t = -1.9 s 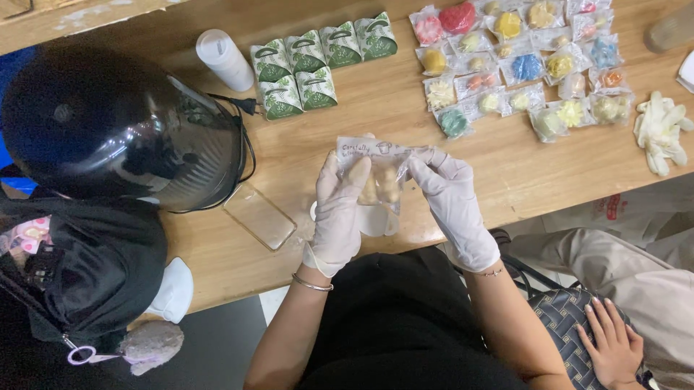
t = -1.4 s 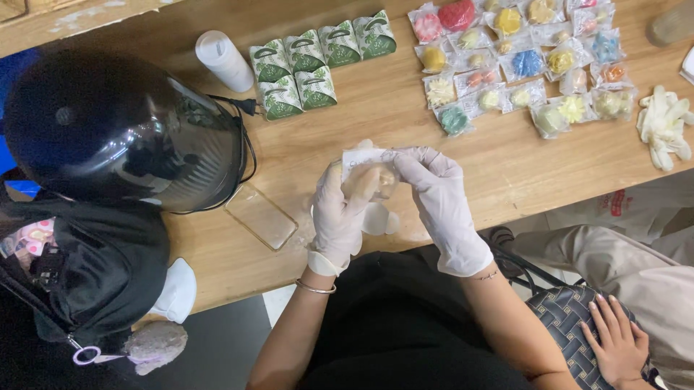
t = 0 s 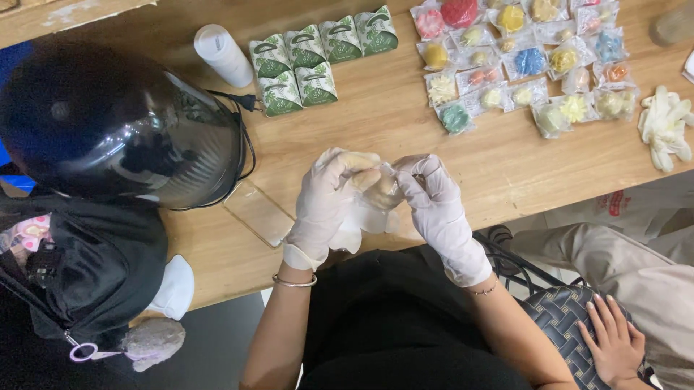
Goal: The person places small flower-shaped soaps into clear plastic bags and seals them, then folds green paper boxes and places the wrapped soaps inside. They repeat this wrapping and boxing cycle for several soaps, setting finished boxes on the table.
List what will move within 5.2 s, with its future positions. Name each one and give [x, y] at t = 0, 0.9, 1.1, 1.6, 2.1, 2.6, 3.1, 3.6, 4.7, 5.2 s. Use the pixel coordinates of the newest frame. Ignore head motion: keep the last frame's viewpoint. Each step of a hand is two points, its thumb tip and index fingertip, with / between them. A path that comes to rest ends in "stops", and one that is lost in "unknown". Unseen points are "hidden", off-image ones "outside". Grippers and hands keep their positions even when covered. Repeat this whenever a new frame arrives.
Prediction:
beige soap in clear bag: [380, 188] [387, 178] [388, 176] [381, 162] [374, 176] [382, 178] [390, 185] [389, 183] [394, 179] [395, 175]
left hand: [377, 176]/[373, 163] [368, 175]/[370, 165] [369, 175]/[375, 164] [365, 168]/[363, 153] [368, 177]/[358, 159] [368, 171]/[337, 122] [399, 210]/[393, 157] [385, 193]/[380, 160] [411, 195]/[407, 169] [404, 188]/[389, 156]
right hand: [402, 177]/[402, 174] [427, 166]/[420, 163] [427, 153]/[420, 154] [450, 136]/[451, 119] [402, 177]/[409, 166] [415, 150]/[415, 153] [418, 153]/[420, 158] [420, 155]/[424, 157] [433, 147]/[439, 151] [435, 148]/[433, 155]

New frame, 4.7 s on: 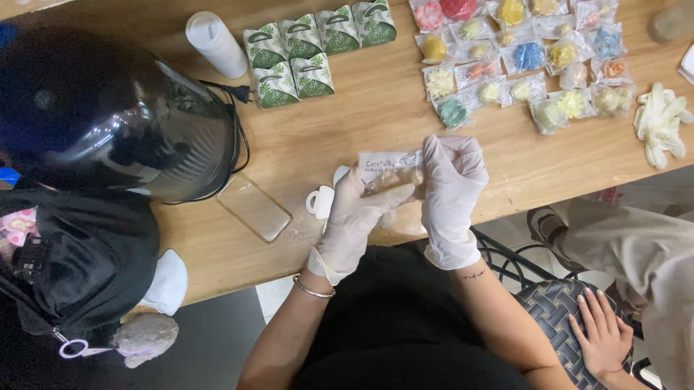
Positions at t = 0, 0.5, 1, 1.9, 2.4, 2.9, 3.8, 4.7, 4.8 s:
beige soap in clear bag: [390, 175] [392, 171] [390, 185] [367, 249] [346, 205] [342, 206] [343, 202] stops
left hand: [408, 192]/[404, 165] [401, 185]/[386, 151] [368, 169]/[374, 153] [350, 235]/[353, 218] [302, 225]/[282, 207] [351, 216]/[330, 194] [349, 215]/[323, 194] [354, 217]/[325, 188] [355, 216]/[324, 186]
right hand: [430, 143]/[436, 147] [432, 144]/[430, 152] [411, 163]/[420, 151] [370, 264]/[361, 239] [354, 215]/[355, 204] [352, 214]/[353, 198] [355, 198]/[361, 187] [358, 209]/[365, 192] [356, 222]/[366, 187]

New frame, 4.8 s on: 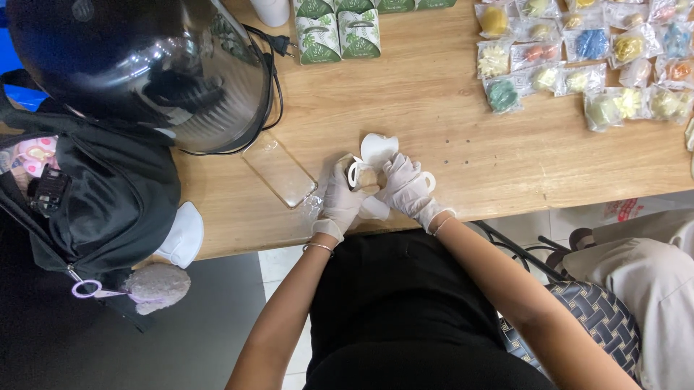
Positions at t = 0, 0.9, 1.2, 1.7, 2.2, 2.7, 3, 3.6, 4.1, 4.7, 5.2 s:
green paper gift box: [369, 177] [375, 175] [375, 174] [379, 174] [387, 163] [392, 165] stops
left hand: [378, 188]/[350, 155] [372, 184]/[356, 157] [371, 194]/[360, 156] [387, 194]/[362, 158] [372, 164]/[366, 144] [393, 172]/[390, 149] [393, 170]/[392, 152] [376, 167]/[390, 158] [390, 170]/[387, 161] [386, 171]/[387, 161] [380, 169]/[384, 156]
right hand: [374, 197]/[389, 163] [389, 179]/[393, 179] [380, 180]/[386, 179] [391, 174]/[393, 176] [398, 167]/[395, 163] [400, 169]/[396, 159] [402, 169]/[398, 160] [406, 170]/[409, 159] [417, 183]/[425, 158] [397, 182]/[406, 150] [395, 170]/[397, 155]

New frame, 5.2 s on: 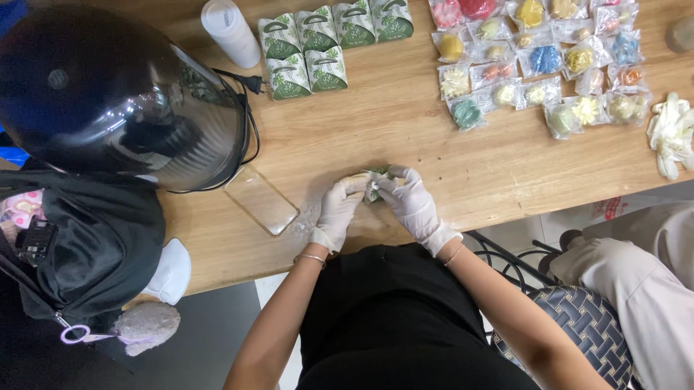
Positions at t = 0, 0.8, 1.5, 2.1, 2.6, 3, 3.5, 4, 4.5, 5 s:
green paper gift box: [375, 185] [378, 179] [347, 52] [391, 95] stops
green paper gift box: hidden hidden outside outside outside outside hidden hidden [431, 171] [430, 191]
left hand: [365, 191]/[367, 178] [333, 224]/[339, 216] [324, 237]/[323, 232] [377, 244]/[394, 209] unknown
right hand: [379, 191]/[380, 178] [387, 180]/[386, 172] [343, 40]/[346, 31] [398, 209]/[397, 193] unknown

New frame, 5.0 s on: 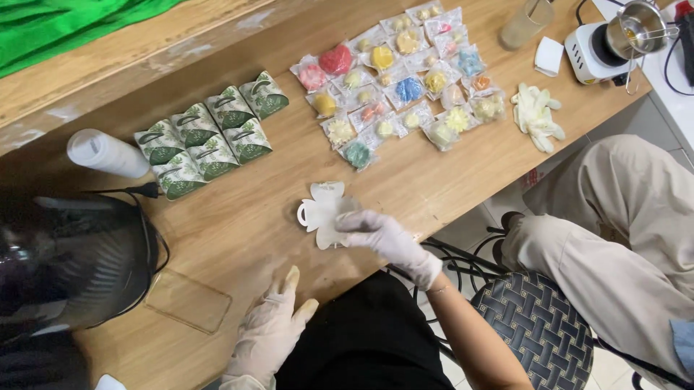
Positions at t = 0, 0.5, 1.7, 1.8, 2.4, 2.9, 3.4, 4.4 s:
pale green soap in clear bag: [441, 133] [441, 133] [384, 191] [359, 206] [323, 242] [315, 247] [315, 223] [330, 211]
yellow flower soap in clear bag: [457, 119] [463, 124] [451, 148] stops
left hand: [312, 304]/[292, 265] [322, 311]/[295, 284] [352, 245]/[337, 215] [342, 232]/[330, 199] [329, 244]/[309, 217] [300, 235]/[289, 206] [311, 233]/[311, 221] [312, 238]/[309, 230]
right hand: [348, 240]/[342, 225] [454, 133]/[468, 113] [396, 188]/[393, 179] [372, 203]/[368, 188] [341, 216]/[340, 218] [334, 229]/[331, 219] [338, 208]/[340, 209] [359, 191]/[347, 194]

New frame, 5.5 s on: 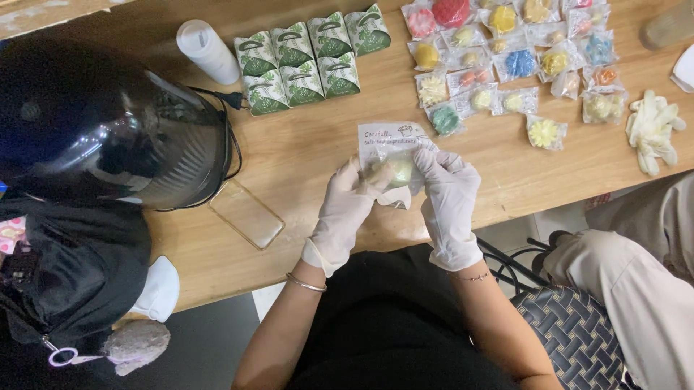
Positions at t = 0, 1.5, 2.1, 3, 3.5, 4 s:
pale green soap in clear bag: [393, 161] [391, 173] [384, 179] [364, 182] [355, 179] [402, 200]
left hand: [389, 170]/[389, 159] [380, 177]/[381, 162] [375, 170]/[371, 177] [349, 181]/[342, 159] [349, 183]/[351, 160] [393, 214]/[384, 181]
right hand: [420, 154]/[417, 157] [409, 158]/[398, 142] [413, 162]/[409, 152] [392, 172]/[403, 163] [361, 219]/[364, 183] [409, 205]/[410, 192]

